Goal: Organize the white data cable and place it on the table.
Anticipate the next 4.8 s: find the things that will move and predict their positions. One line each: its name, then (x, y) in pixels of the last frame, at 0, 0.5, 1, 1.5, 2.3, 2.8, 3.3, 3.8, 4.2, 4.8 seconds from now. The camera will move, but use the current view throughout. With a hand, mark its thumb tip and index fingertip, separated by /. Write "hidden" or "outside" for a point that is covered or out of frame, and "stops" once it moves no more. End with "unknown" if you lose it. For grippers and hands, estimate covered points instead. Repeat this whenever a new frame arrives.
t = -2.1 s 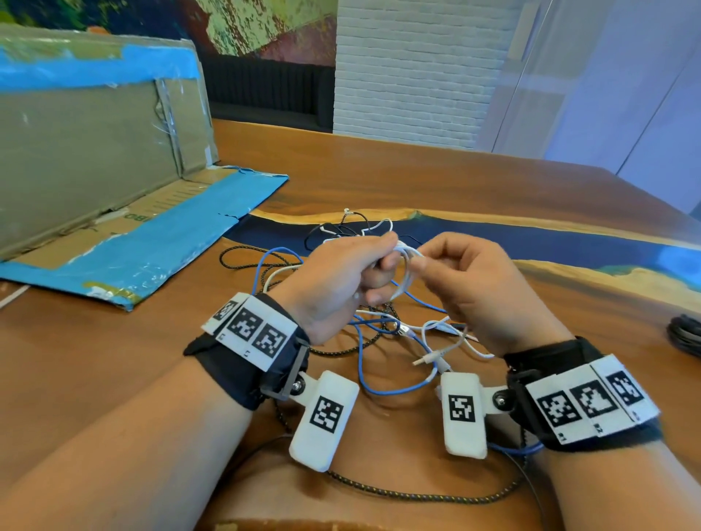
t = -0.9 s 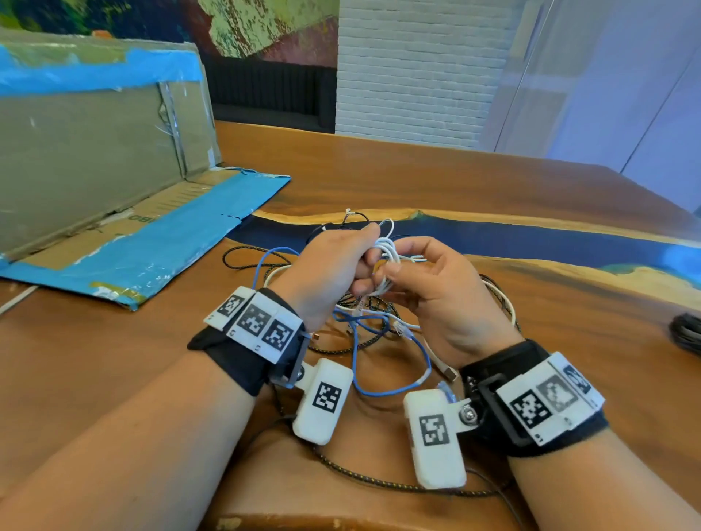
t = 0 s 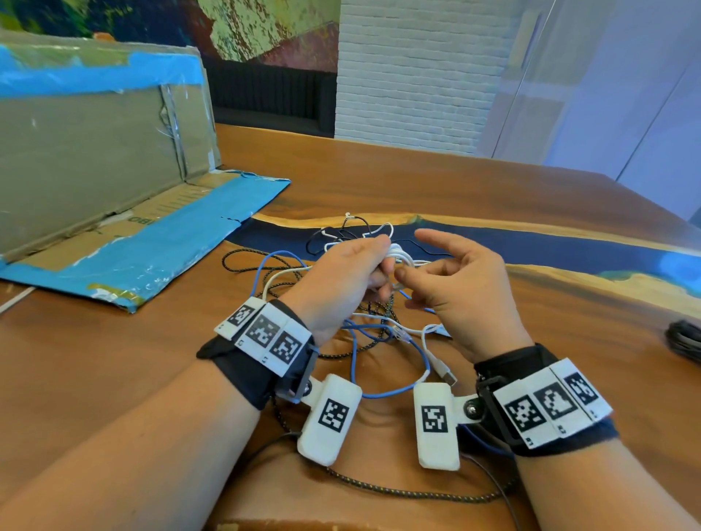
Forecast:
white data cable: (399, 257) (400, 254) (403, 267) (391, 272) (390, 243) (398, 253) (392, 257) (390, 265) (400, 262) (403, 256)
left hand: (380, 236)/(388, 271) (380, 232)/(390, 268) (382, 226)/(390, 265) (365, 225)/(372, 257) (366, 226)/(379, 255) (380, 231)/(390, 261) (381, 231)/(391, 258) (387, 235)/(402, 258) (393, 241)/(404, 262) (395, 246)/(407, 260)
right hand: (396, 266)/(415, 231) (408, 269)/(413, 234) (413, 270)/(409, 247) (407, 259)/(399, 241) (394, 266)/(390, 257) (404, 262)/(396, 244) (403, 257)/(421, 250) (410, 258)/(390, 252) (388, 284)/(406, 224) (414, 263)/(426, 256)

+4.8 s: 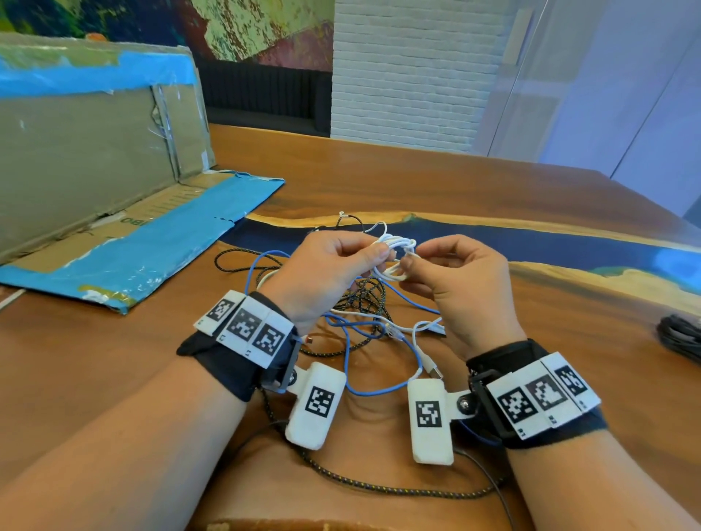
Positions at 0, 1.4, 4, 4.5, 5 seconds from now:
white data cable: (394, 254) (400, 232) hidden hidden hidden
left hand: (386, 244)/(397, 257) (380, 235)/(395, 241) unknown
right hand: (405, 261)/(417, 254) (401, 252)/(394, 246) unknown

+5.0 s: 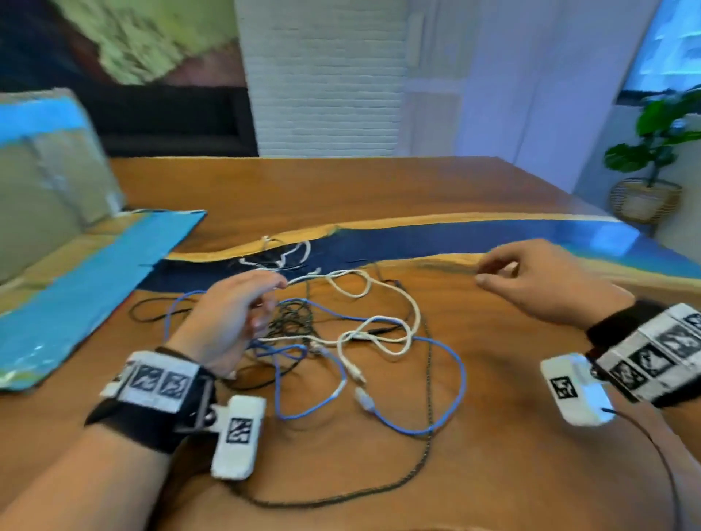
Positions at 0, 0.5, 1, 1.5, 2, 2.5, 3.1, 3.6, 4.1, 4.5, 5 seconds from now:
white data cable: (372, 334) (314, 333) (366, 222) (343, 285) (369, 253) (331, 242) (345, 239) (343, 240) (325, 292) (321, 268) (305, 326)

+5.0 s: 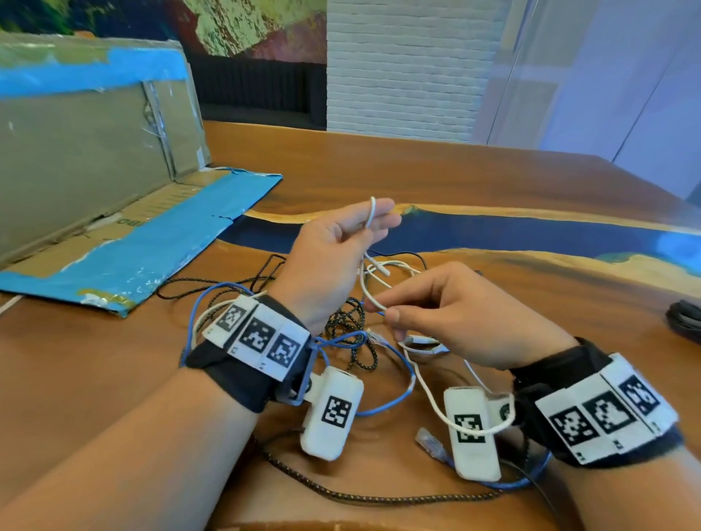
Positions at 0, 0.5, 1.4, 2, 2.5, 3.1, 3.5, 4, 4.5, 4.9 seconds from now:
white data cable: (378, 301) (404, 273) (399, 274) (415, 249) (400, 252) (367, 260) (413, 274) (360, 237) (414, 273) (368, 215)
left hand: (371, 229)/(390, 205) (393, 245)/(426, 272) (393, 268)/(418, 262) (389, 239)/(419, 256) (383, 216)/(418, 219) (359, 218)/(374, 208) (406, 241)/(438, 285) (345, 198)/(364, 186) (398, 242)/(399, 276) (315, 193)/(332, 213)
right hand: (387, 308)/(368, 305) (435, 236)/(438, 247) (420, 293)/(394, 263) (419, 253)/(403, 265) (421, 253)/(402, 243) (391, 294)/(379, 305) (448, 232)/(440, 238) (400, 297)/(379, 296) (436, 236)/(435, 268) (437, 246)/(426, 236)

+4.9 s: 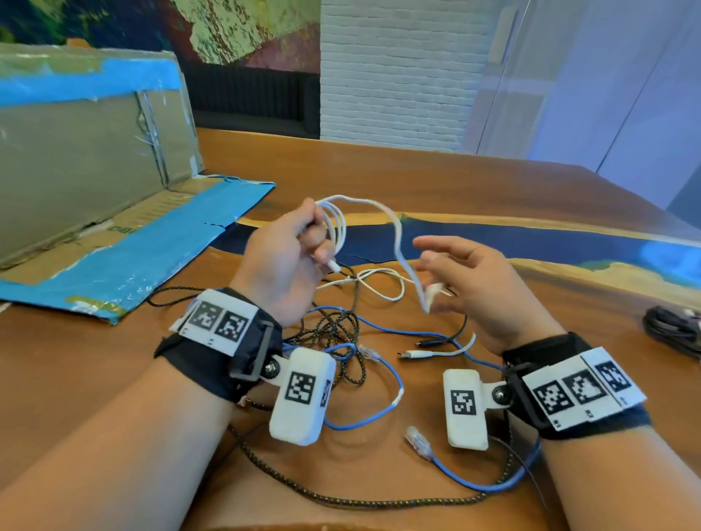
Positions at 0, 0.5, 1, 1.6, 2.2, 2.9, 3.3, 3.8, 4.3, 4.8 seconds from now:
white data cable: (356, 224) (380, 261) (367, 238) (392, 280) (378, 284) (371, 272) (375, 282) (380, 271) (386, 276) (380, 277)
left hand: (305, 203)/(321, 222) (350, 227)/(362, 255) (351, 214)/(381, 202) (392, 260)/(403, 295) (372, 248)/(359, 282) (371, 232)/(371, 278) (373, 245)/(380, 279) (366, 235)/(375, 272) (376, 247)/(390, 261) (366, 240)/(392, 265)
right hand: (423, 255)/(412, 245) (406, 254)/(393, 239) (388, 283)/(367, 274) (411, 257)/(402, 262) (397, 260)/(376, 260) (381, 269)/(390, 252) (379, 293)/(377, 253) (393, 269)/(400, 256) (426, 247)/(413, 231) (414, 266)/(401, 260)

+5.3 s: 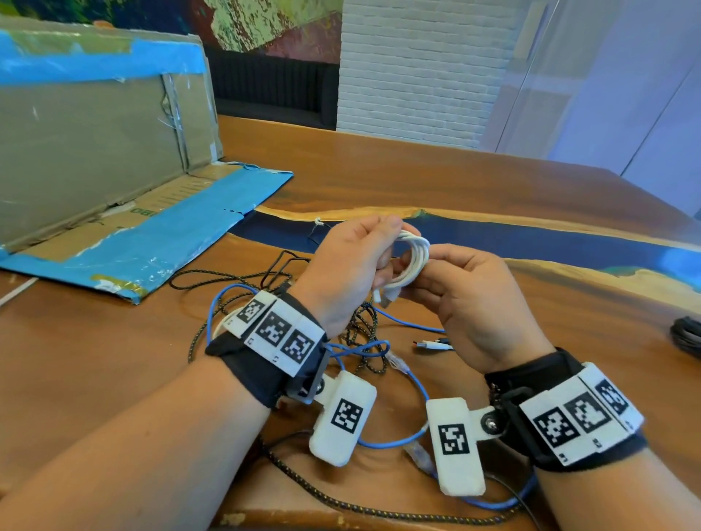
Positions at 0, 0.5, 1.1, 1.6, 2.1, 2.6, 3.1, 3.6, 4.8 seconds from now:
white data cable: (405, 263) (403, 263) (411, 259) (404, 249) (408, 257) (407, 263) (395, 264) (397, 264) (416, 275)
left hand: (390, 219)/(420, 244) (387, 221)/(415, 241) (401, 230)/(418, 237) (390, 247)/(410, 231) (393, 252)/(414, 239) (388, 258)/(416, 245) (375, 261)/(399, 257) (379, 258)/(397, 252) (398, 273)/(423, 245)
right hand: (411, 264)/(397, 263) (416, 255)/(402, 248) (417, 258)/(407, 250) (417, 254)/(411, 249) (420, 258)/(424, 257) (420, 258)/(414, 257) (404, 265)/(402, 267) (397, 263)/(400, 266) (422, 268)/(422, 246)

